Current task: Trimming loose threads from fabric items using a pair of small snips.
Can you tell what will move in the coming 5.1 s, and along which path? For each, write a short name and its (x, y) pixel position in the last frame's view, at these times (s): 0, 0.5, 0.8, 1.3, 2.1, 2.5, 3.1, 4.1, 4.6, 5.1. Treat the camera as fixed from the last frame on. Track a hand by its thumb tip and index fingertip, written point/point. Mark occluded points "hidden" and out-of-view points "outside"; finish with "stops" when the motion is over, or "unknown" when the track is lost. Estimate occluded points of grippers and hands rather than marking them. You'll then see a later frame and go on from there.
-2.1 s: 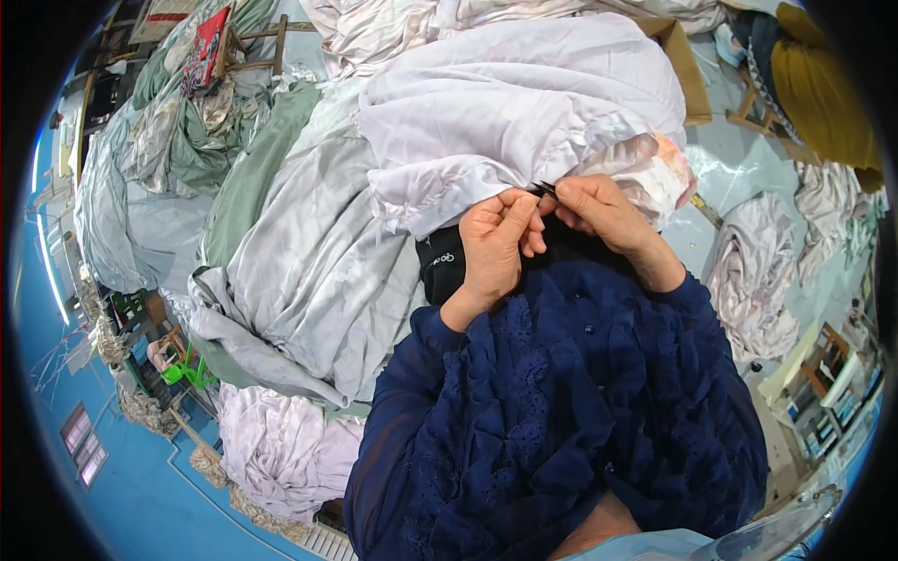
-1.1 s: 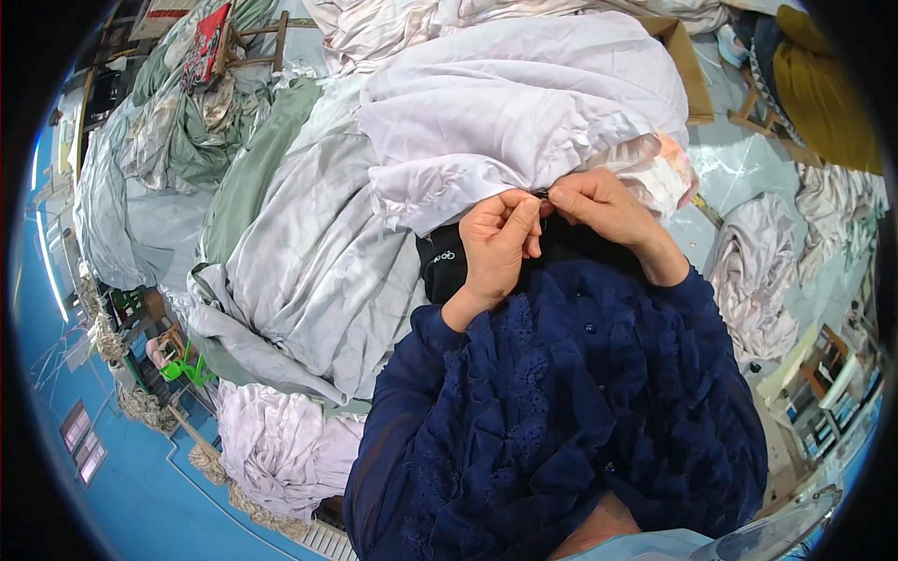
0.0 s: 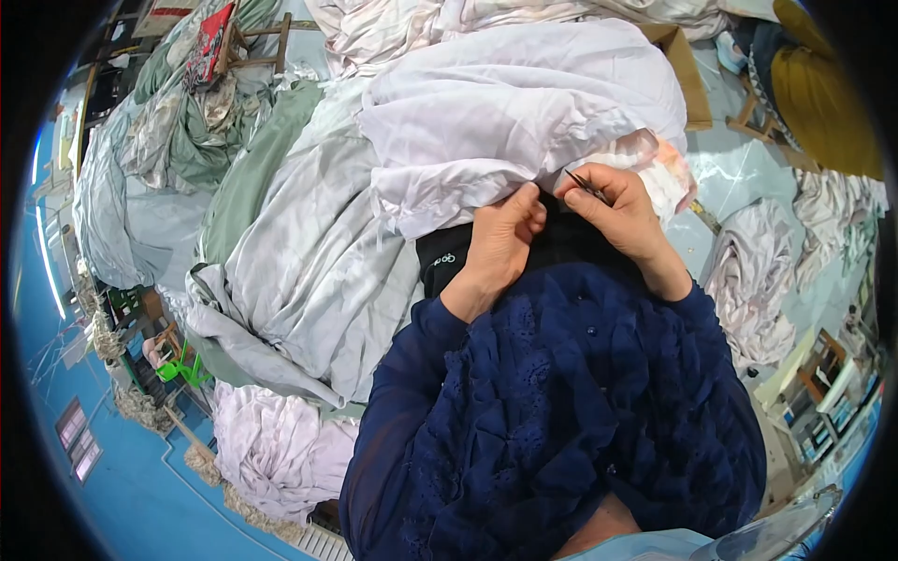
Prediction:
small black thread snips: (585, 185) (574, 189) (560, 188) (570, 189) (573, 174) (573, 177) (584, 168) (547, 229) (540, 225) (541, 221)
left hand: (530, 183)/(532, 192) (530, 202)/(529, 207) (527, 205)/(526, 214) (521, 203)/(519, 206) (514, 205)/(513, 211) (513, 206)/(513, 210) (512, 202)/(513, 211) (527, 229)/(533, 233) (525, 236)/(533, 240) (526, 235)/(532, 242)
right hand: (568, 201)/(561, 201) (553, 195)/(546, 176) (548, 192)/(555, 187) (557, 185)/(558, 168) (569, 178)/(576, 169) (544, 204)/(539, 166) (559, 163)/(574, 167) (562, 222)/(552, 229) (552, 219)/(543, 238) (551, 214)/(544, 235)

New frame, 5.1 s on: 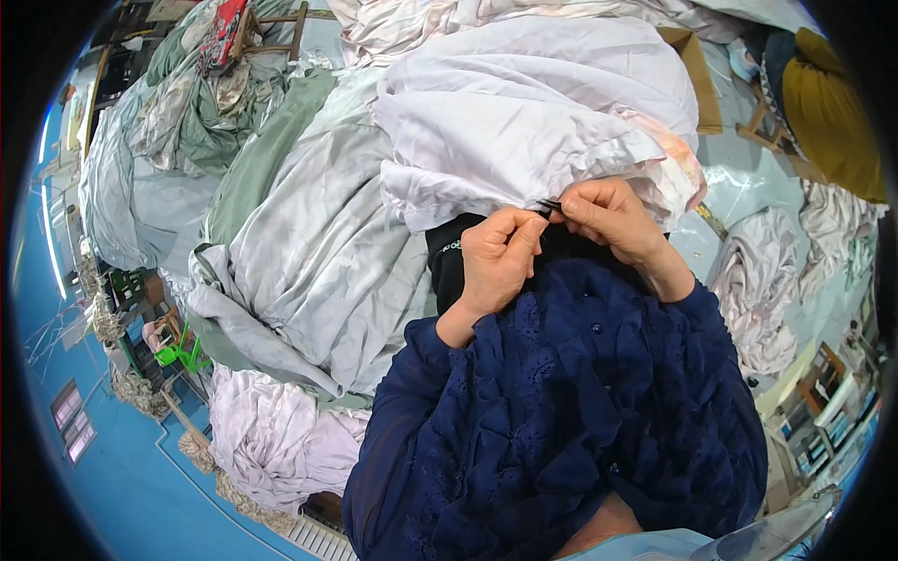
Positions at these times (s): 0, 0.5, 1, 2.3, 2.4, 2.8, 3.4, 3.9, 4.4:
small black thread snips: (554, 206) (550, 206) (543, 216) (620, 234) (622, 234) (776, 144) (755, 65) (641, 144) (500, 110)
pale lilac fabric with peach print: (539, 119) (536, 120) (532, 121) (544, 113) (544, 113) (544, 113) (544, 113) (517, 117) (510, 100)
left hand: (539, 220)/(544, 228) (538, 223)/(542, 231) (529, 228)/(529, 230) (597, 229)/(612, 230) (597, 229)/(614, 227) (557, 214)/(572, 193) (430, 232)/(437, 233) (414, 198)/(398, 190) (368, 171)/(375, 178)
right hand: (565, 200)/(557, 221) (560, 208)/(556, 216) (552, 223)/(556, 205) (602, 242)/(600, 209) (604, 238)/(604, 209) (757, 133)/(750, 131) (755, 70)/(762, 66) (623, 138)/(603, 104) (502, 111)/(474, 93)

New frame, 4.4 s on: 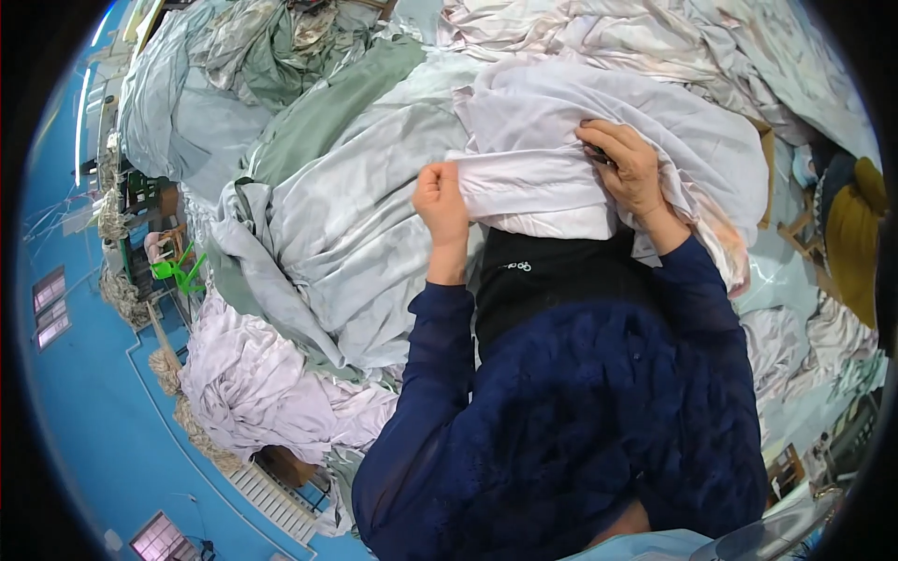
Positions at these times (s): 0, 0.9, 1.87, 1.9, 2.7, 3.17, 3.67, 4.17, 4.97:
small black thread snips: (600, 156) (595, 154) (570, 200) (573, 202) (562, 213) (547, 223) (541, 223) (540, 221) (598, 270)
pale lilac fabric with peach print: (603, 144) (607, 148) (603, 153) (603, 153) (605, 155) (606, 157) (606, 158) (607, 159) (618, 164)
left hand: (451, 165)/(455, 173) (537, 190)/(539, 188) (510, 216)/(514, 219) (508, 215)/(513, 218) (485, 243)/(489, 234) (517, 259)/(519, 258) (526, 263)/(528, 262) (527, 266)/(529, 267) (572, 278)/(573, 276)
right hand: (600, 156)/(584, 132) (599, 154)/(584, 131) (564, 211)/(556, 184) (564, 211)/(556, 184) (560, 223)/(554, 199) (552, 232)/(548, 212) (548, 230)/(546, 215) (550, 227)/(548, 215) (589, 272)/(588, 264)

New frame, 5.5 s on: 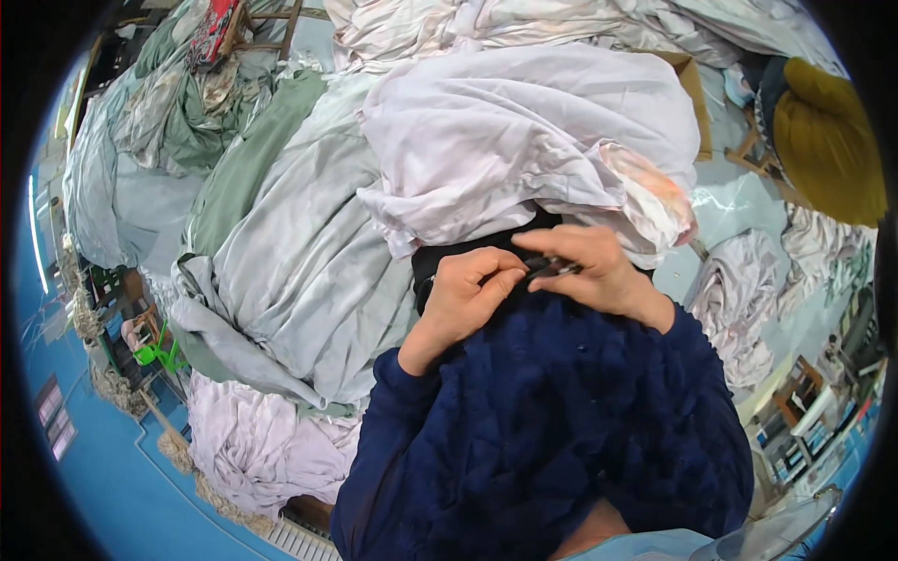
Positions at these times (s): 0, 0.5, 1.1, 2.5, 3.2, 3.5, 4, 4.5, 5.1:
small black thread snips: (550, 265) (600, 259) (781, 178) (567, 209) (586, 209) (590, 214) (791, 150) (769, 139) (624, 210)
left hand: (514, 272)/(517, 269) (526, 264)/(530, 262) (544, 184)/(548, 197) (540, 202)/(556, 209) (541, 200)/(556, 209) (546, 203)/(558, 216) (546, 199)/(558, 212) (481, 234)/(475, 213) (390, 209)/(387, 191)
right hand: (540, 277)/(528, 245) (586, 252)/(586, 249) (765, 165)/(777, 155) (579, 217)/(580, 199) (586, 222)/(589, 197) (576, 226)/(578, 193) (775, 135)/(775, 129) (763, 138)/(765, 125) (633, 211)/(613, 182)

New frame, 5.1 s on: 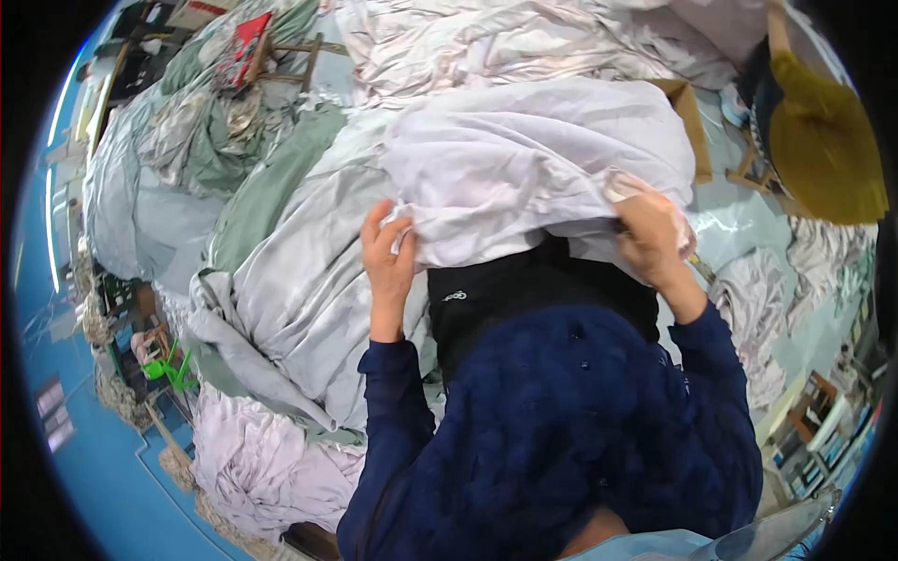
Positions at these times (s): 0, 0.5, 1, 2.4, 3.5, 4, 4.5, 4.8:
small black thread snips: (622, 227) (694, 180) (487, 260) (451, 254) (485, 222) (491, 278) (473, 267) (473, 262)
pale lilac fabric with peach print: (537, 165) (510, 170) (496, 175) (491, 175) (498, 176) stops
left hand: (406, 233)/(404, 215) (414, 214)/(404, 199) (417, 254)/(422, 257) (433, 273)/(402, 251) (431, 268)/(411, 257) (471, 264)/(478, 270) (453, 270)/(457, 276) (454, 273)/(457, 279)
right hand: (631, 228)/(610, 201) (679, 163)/(678, 150) (488, 259)/(467, 243) (451, 260)/(442, 250) (468, 240)/(473, 241) (475, 286)/(475, 287) (485, 269)/(479, 264) (478, 262)/(472, 270)

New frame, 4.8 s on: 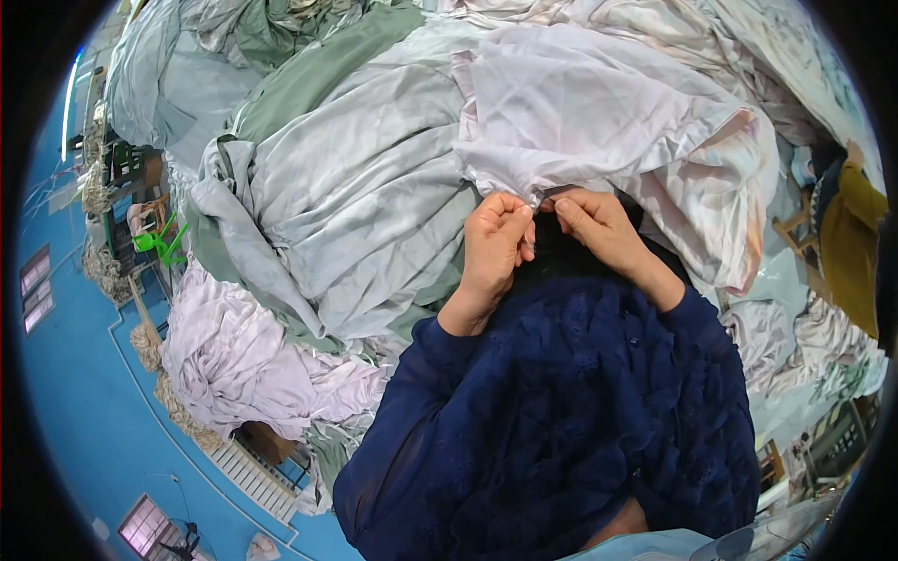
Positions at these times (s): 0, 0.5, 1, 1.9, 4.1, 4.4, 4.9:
small black thread snips: (551, 201) (553, 199) (553, 199) (561, 195) (557, 199) (570, 175) (567, 187)
left hand: (526, 206)/(528, 213) (527, 206)/(528, 215) (526, 204)/(525, 214) (524, 207)/(521, 216) (494, 218)/(496, 217) (484, 203)/(489, 207) (480, 207)/(478, 205)
right hand: (559, 203)/(544, 208) (555, 205)/(541, 208) (563, 204)/(546, 213) (571, 199)/(554, 211) (560, 213)/(561, 189) (562, 180)/(559, 162) (561, 196)/(560, 175)

